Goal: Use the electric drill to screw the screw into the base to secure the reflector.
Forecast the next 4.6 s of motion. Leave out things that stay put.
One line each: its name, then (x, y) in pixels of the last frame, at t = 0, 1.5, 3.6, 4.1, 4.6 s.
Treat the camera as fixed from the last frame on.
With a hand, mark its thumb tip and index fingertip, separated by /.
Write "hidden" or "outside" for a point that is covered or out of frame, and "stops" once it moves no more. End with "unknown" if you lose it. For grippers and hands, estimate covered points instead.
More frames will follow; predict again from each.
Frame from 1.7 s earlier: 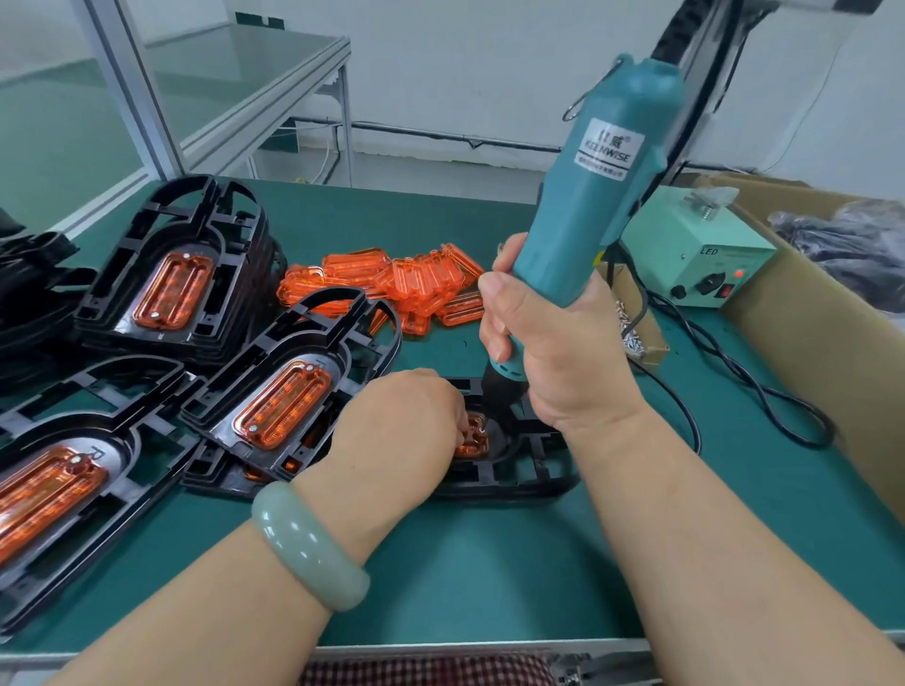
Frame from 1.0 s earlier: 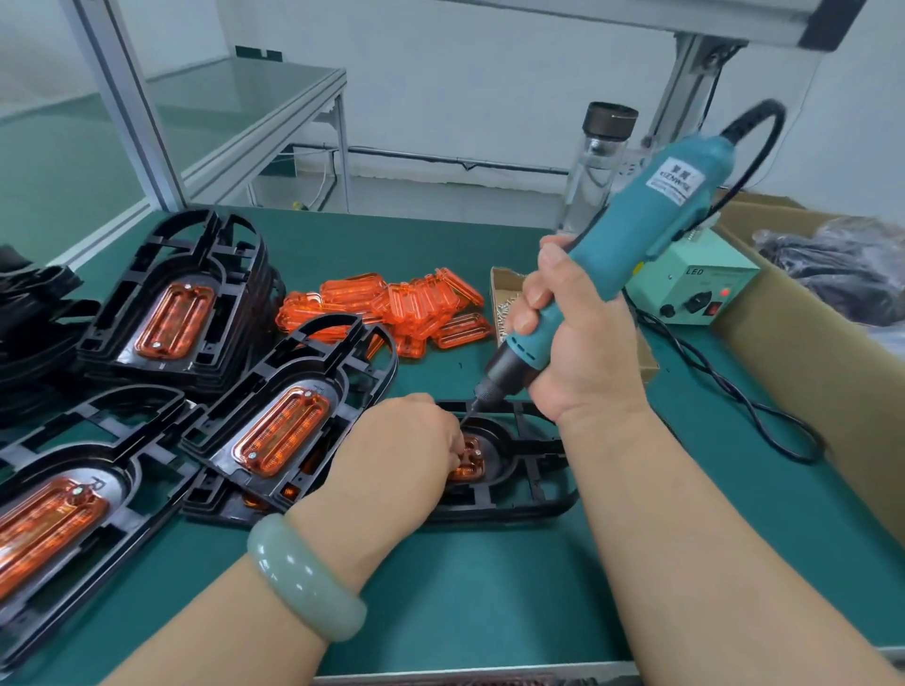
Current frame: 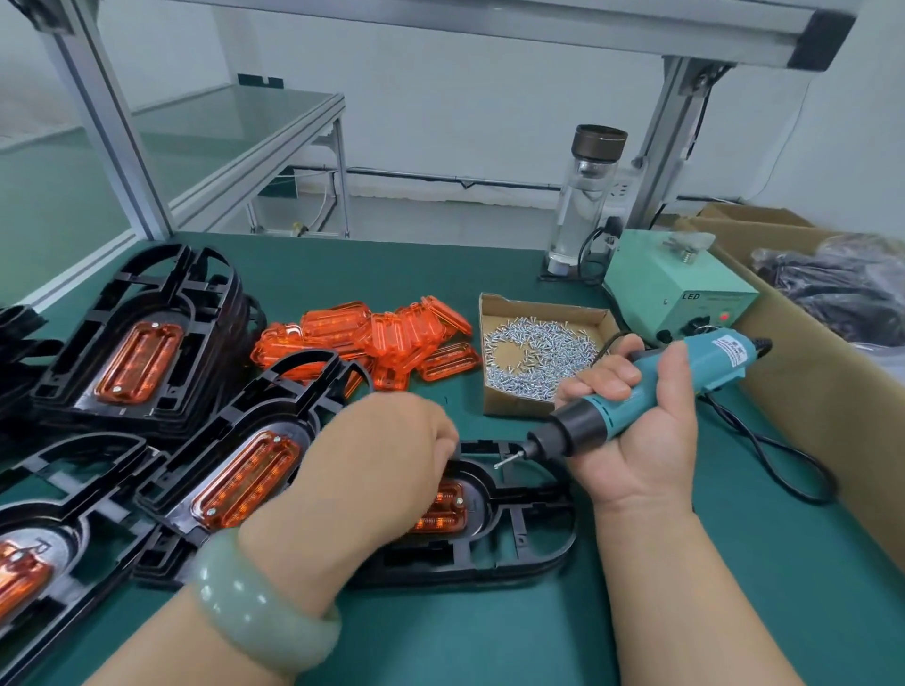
teal electric screwdriver: (646, 386) (629, 383) hidden hidden (710, 421)
small silver screw: hidden hidden (437, 503) (448, 492) (460, 471)
left hand: (452, 418)/(461, 429) (532, 328)/(547, 329) (431, 498)/(452, 500) (443, 497)/(459, 473) (444, 539)/(465, 501)
right hand: (673, 340)/(635, 345) (651, 337)/(611, 342) unknown

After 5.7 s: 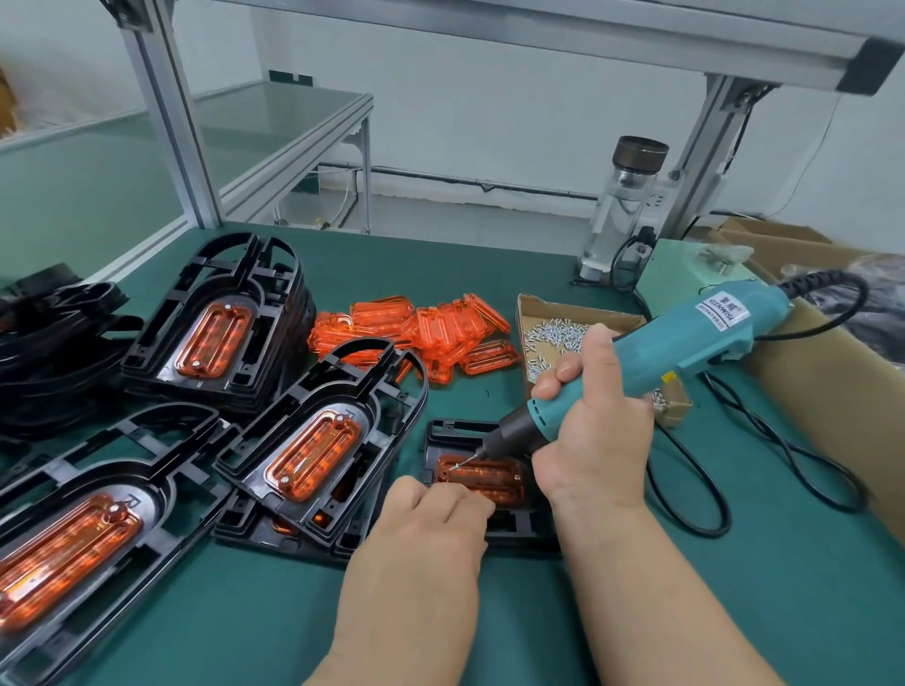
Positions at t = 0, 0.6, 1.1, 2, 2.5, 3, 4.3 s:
teal electric screwdriver: (639, 361) (623, 345) (584, 308) (533, 279) (531, 280) (510, 284) (554, 254)
left hand: (476, 576)/(488, 524) (477, 579)/(488, 530) (475, 570)/(490, 520) (470, 582)/(490, 529) (464, 584)/(484, 537) (473, 597)/(487, 541) (491, 503)/(504, 455)
right hand: (587, 324)/(590, 344) (562, 316)/(564, 333) (507, 304)/(514, 305) (450, 315)/(454, 299) (445, 324)/(454, 306) (425, 330)/(437, 306) (478, 248)/(489, 268)

